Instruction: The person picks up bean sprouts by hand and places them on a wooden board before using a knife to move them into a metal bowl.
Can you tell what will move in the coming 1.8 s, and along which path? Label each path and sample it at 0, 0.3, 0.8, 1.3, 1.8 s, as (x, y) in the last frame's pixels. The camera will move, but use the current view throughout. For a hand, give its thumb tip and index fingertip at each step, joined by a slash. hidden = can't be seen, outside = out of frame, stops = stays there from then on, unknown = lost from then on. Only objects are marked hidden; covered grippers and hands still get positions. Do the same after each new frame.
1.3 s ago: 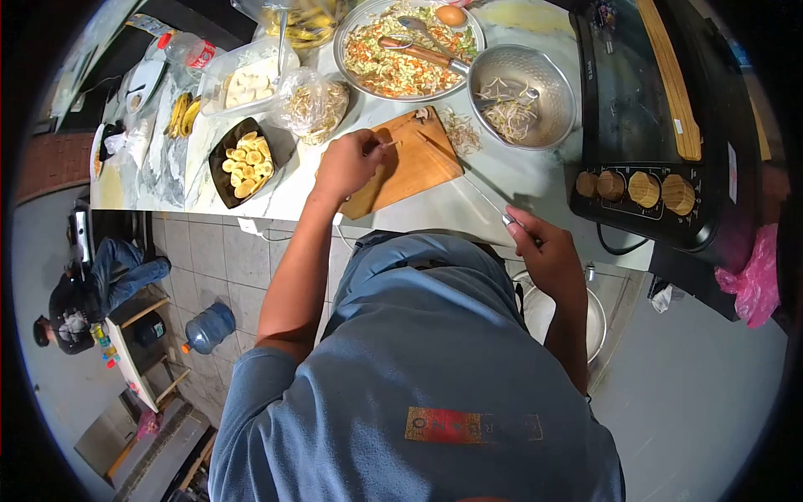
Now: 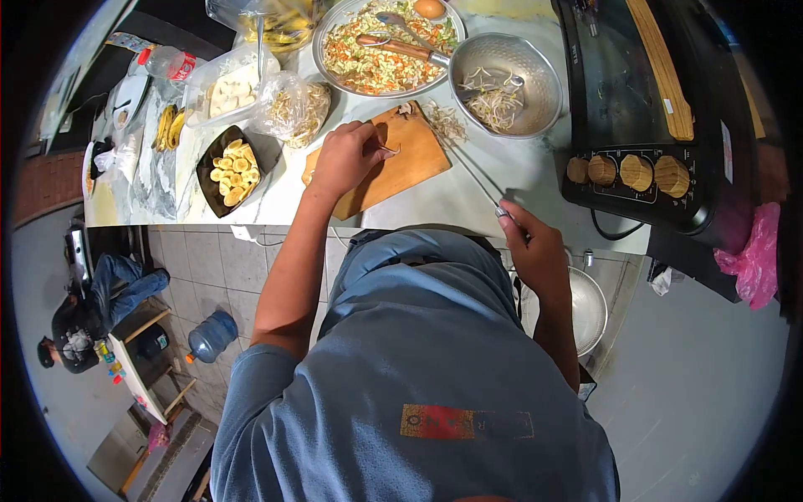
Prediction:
long kitchen knife: (479, 184) (468, 188) (457, 194) (456, 193) (484, 188)
right hand: (504, 219)/(504, 203) (498, 230)/(496, 214) (491, 233)/(489, 216) (489, 230)/(488, 214) (507, 220)/(507, 205)

